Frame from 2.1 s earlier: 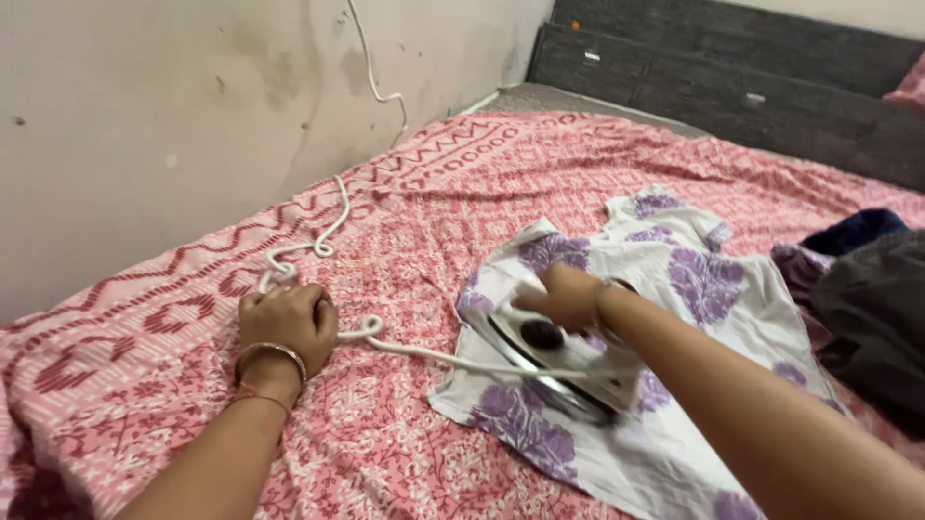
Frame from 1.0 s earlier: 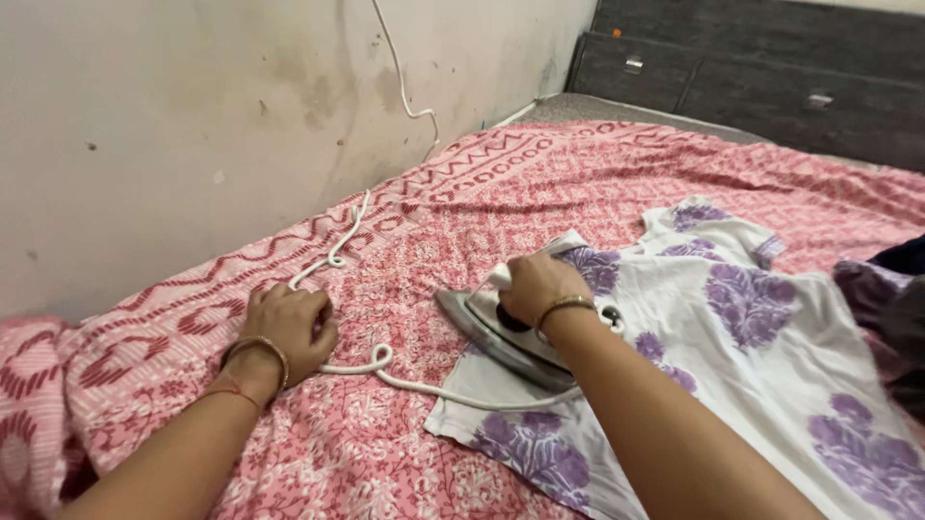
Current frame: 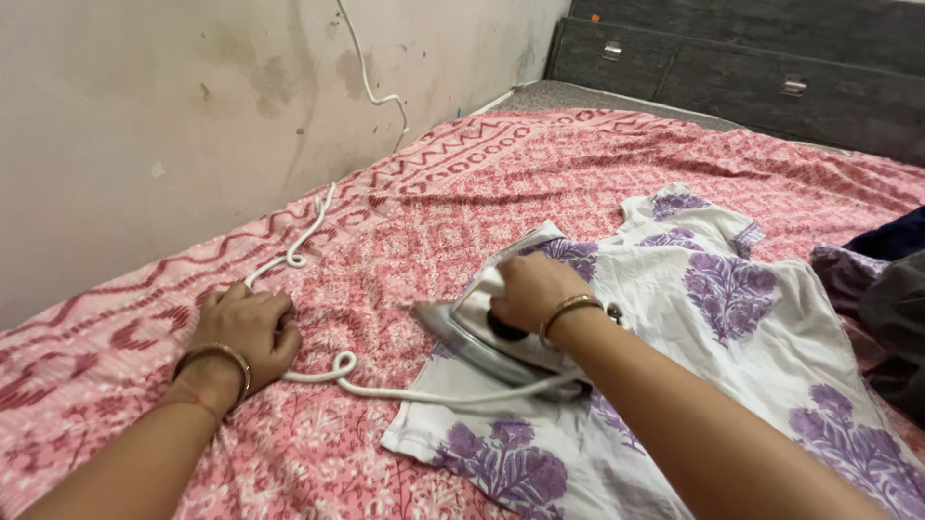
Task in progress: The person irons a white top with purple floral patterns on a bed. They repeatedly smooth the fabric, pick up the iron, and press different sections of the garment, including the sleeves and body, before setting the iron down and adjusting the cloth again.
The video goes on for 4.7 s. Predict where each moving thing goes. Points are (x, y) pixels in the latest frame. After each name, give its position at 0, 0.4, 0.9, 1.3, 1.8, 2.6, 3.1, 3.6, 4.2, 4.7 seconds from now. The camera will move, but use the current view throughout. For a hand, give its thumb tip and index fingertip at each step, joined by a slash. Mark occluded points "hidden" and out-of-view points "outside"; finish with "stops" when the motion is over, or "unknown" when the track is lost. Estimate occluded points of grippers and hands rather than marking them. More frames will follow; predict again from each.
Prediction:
white and steel clothes iron: (503, 341) (526, 337) (524, 316) (520, 345) (530, 317) (525, 332) (545, 429) (690, 407) (743, 457) (916, 495)
white power cord: (344, 365) (347, 363) (358, 366) (360, 370) (364, 370) (374, 377) (466, 424) (466, 424) (466, 424) outside
left hand: (290, 329)/(280, 325) (294, 328)/(282, 325) (295, 330)/(284, 329) (294, 331)/(282, 328) (299, 332)/(287, 328) (302, 329)/(289, 324) (377, 291)/(375, 295) (575, 383)/(540, 330) (590, 375)/(572, 332) (696, 447)/(669, 433)
right hand: (500, 301)/(509, 291) (518, 294)/(530, 283) (518, 279)/(524, 267) (508, 305)/(519, 292) (531, 275)/(537, 262) (525, 294)/(534, 280) (555, 372)/(560, 359) (714, 347)/(712, 341) (759, 398)/(764, 386) outside

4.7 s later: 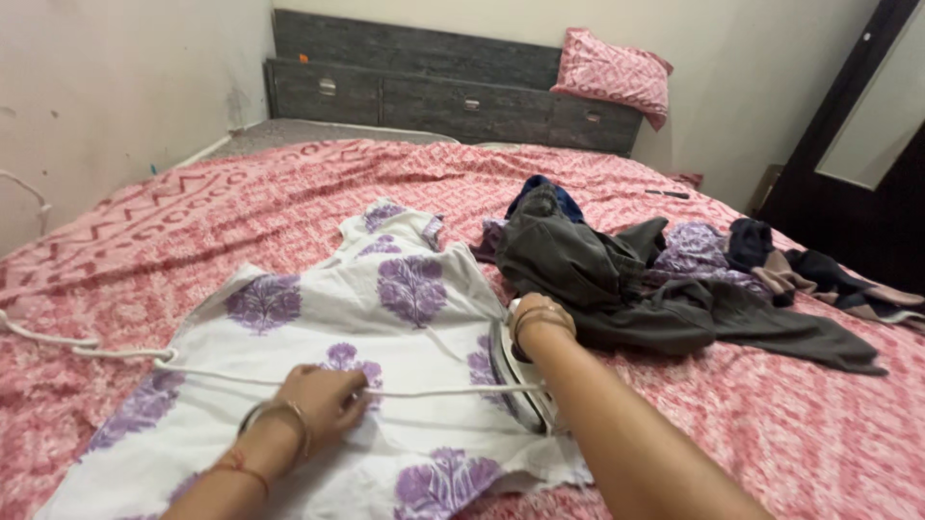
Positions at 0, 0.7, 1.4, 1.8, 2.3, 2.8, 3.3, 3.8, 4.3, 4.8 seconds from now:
white and steel clothes iron: (523, 368) (523, 373) (356, 481) (193, 500) (463, 452) (502, 470) (305, 464) (452, 382) (555, 428) outside
white power cord: (165, 358) (247, 384) (78, 458) outside (176, 480) (253, 466) (217, 417) (315, 385) (343, 411) (167, 439)
left hand: (369, 401)/(359, 398) (366, 408)/(352, 400) (94, 457)/(114, 427) (14, 456)/(56, 450) (178, 450)/(210, 430) (213, 429)/(237, 418) (192, 391)/(204, 383) (268, 383)/(282, 376) (293, 402)/(307, 384) (166, 413)/(184, 393)
right hand: (518, 326)/(531, 318) (528, 330)/(527, 327) (358, 427)/(343, 405) (208, 438)/(211, 420) (468, 372)/(470, 374) (496, 412)/(501, 386) (311, 382)/(312, 379) (453, 318)/(453, 322) (540, 385)/(545, 360) (355, 457)/(365, 424)

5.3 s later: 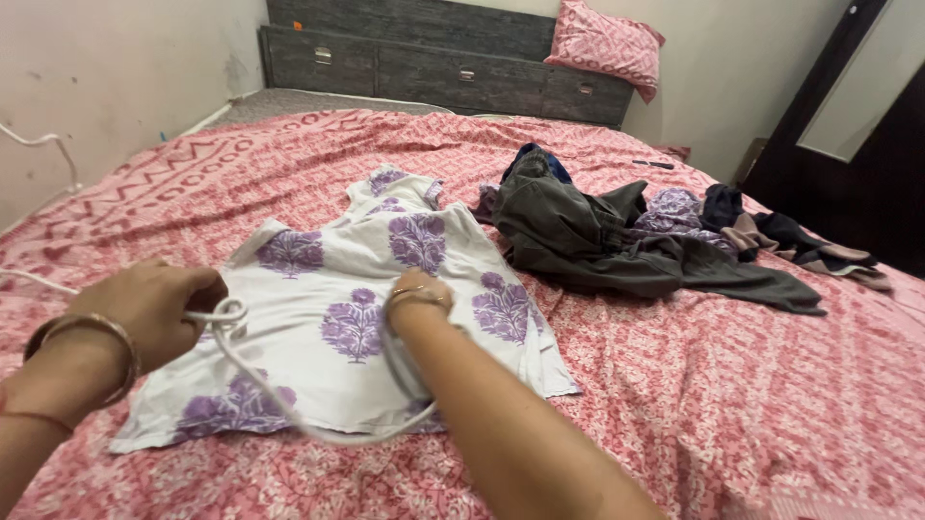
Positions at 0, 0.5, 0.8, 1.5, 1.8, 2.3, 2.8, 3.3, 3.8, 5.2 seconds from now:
white and steel clothes iron: (409, 354) (393, 380) (282, 343) (271, 344) (247, 388) (90, 242) (48, 295) (71, 294) stops
white top with purple flowers: (358, 306) (358, 306) (358, 306) (358, 306) (358, 306) (358, 306) (358, 306) (366, 298) (373, 294) (389, 326)
white power cord: (228, 312) (211, 299) (112, 291) outside outside outside outside outside stops
left hand: (198, 317)/(212, 307) (165, 306)/(183, 296) (77, 297)/(78, 281) outside outside outside outside (295, 448)/(291, 406) (296, 388)/(299, 383) (212, 361)/(190, 353)
right hand: (405, 309)/(414, 293) (348, 334)/(381, 321) (239, 302)/(273, 289) (213, 309)/(256, 289) (174, 345)/(216, 335) (92, 290)/(74, 261) (126, 352)/(111, 314) (341, 446)/(308, 378) (449, 359)/(441, 359) (580, 366)/(589, 352)

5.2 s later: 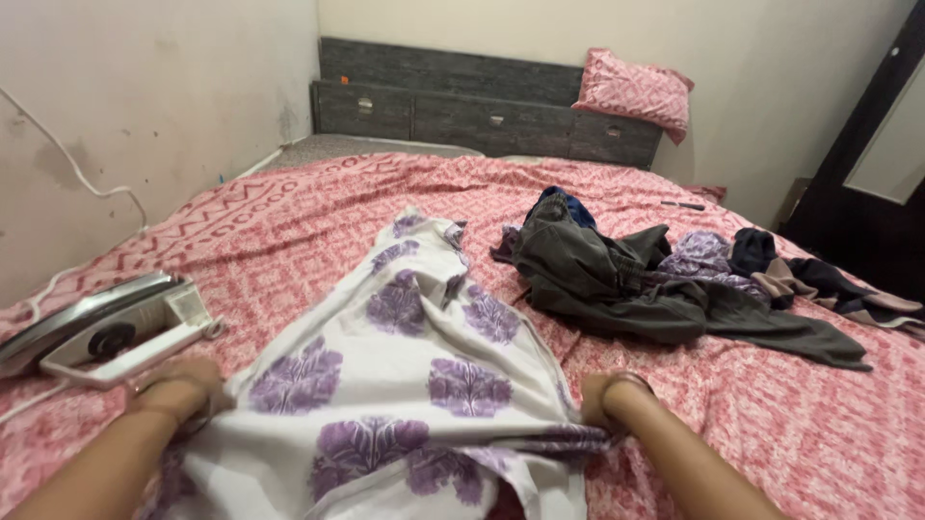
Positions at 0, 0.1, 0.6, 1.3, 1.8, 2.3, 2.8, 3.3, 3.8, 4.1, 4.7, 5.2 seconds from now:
white and steel clothes iron: (108, 332) (108, 332) (108, 332) (108, 332) (108, 332) (108, 332) (108, 332) (108, 332) (108, 332) (127, 325) (142, 274) (316, 293)
white top with purple flowers: (397, 368) (397, 367) (411, 363) (420, 367) (431, 363) (432, 374) (409, 379) (389, 371) (367, 356) stops
left hand: (233, 395)/(215, 387) (244, 384)/(228, 370) (389, 376)/(384, 342) (397, 403)/(399, 360) (406, 396)/(409, 371) (405, 411)/(403, 384) (288, 393)/(265, 375) (239, 396)/(223, 405) (82, 289)/(79, 305) (29, 279)/(49, 300) outside/(3, 282) (241, 358)/(228, 366)
right hand: (583, 417)/(594, 403) (560, 412)/(577, 387) (459, 358)/(476, 352) (546, 326)/(553, 329) (529, 361)/(569, 355) (553, 371)/(570, 352) (441, 423)/(465, 404) (430, 440)/(429, 434) (231, 352)/(221, 345) (180, 366)/(168, 344) (130, 266)/(145, 257) (307, 228)/(304, 245)

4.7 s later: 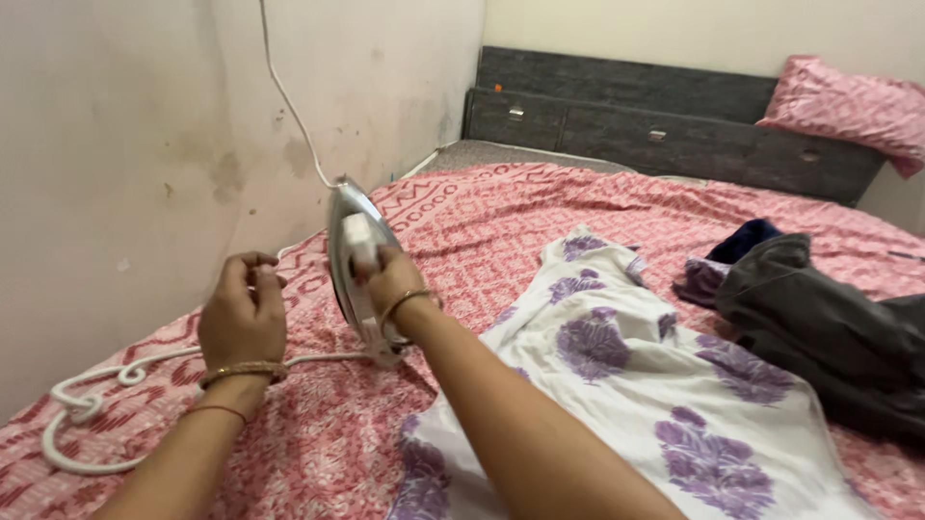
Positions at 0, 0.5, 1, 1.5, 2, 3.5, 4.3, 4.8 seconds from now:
white and steel clothes iron: (364, 272) (525, 315) (553, 391) (553, 413) (512, 373) (626, 475) outside (792, 466)
white top with purple flowers: (607, 397) (607, 397) (607, 397) (607, 397) (607, 397) (617, 401) (625, 421) (625, 421)
left hand: (270, 265)/(271, 268) (437, 369)/(417, 372) (414, 384)/(409, 367) (407, 384)/(406, 370) (397, 390)/(391, 355) (482, 361)/(484, 342) (609, 397)/(612, 390) (695, 383)/(694, 376)
right hand: (357, 263)/(364, 255) (522, 243)/(512, 261) (539, 347)/(555, 335) (522, 366)/(544, 363) (494, 333)/(513, 327) (587, 425)/(610, 412) (724, 460)/(739, 449) (795, 425)/(800, 417)

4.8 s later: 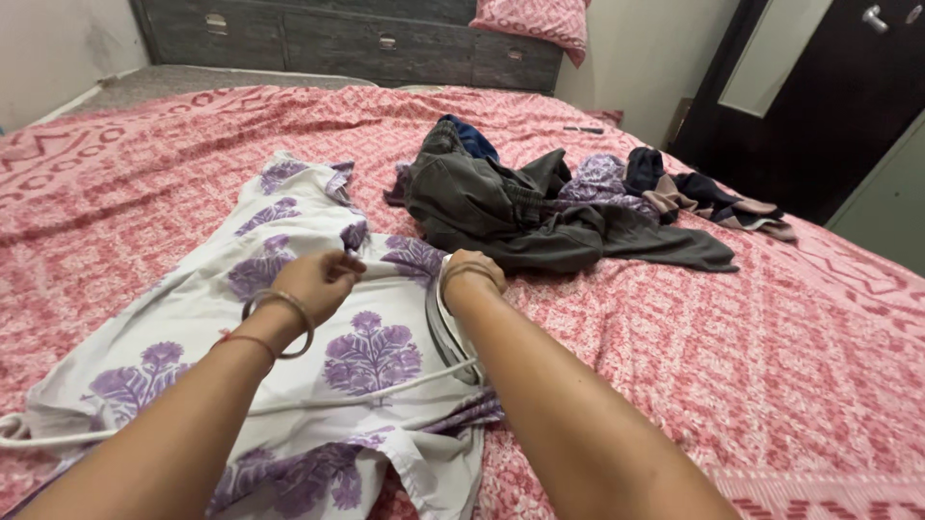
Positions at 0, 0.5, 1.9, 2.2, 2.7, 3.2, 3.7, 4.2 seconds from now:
white and steel clothes iron: (454, 321) (472, 339) (317, 325) (311, 329) (231, 386) (85, 345) (77, 324) outside
white power cord: (29, 436) (29, 436) (29, 436) (29, 436) (29, 436) (29, 436) outside outside
left hand: (350, 280)/(357, 272) (374, 275)/(384, 270) (223, 284)/(242, 274) (171, 296)/(191, 286) (103, 275)/(125, 265) outside outside outside
right hand: (457, 287)/(464, 279) (471, 314)/(479, 298) (322, 293)/(321, 281) (316, 300)/(326, 284) (249, 341)/(263, 325) (110, 306)/(133, 293) (32, 280)/(82, 280) outside

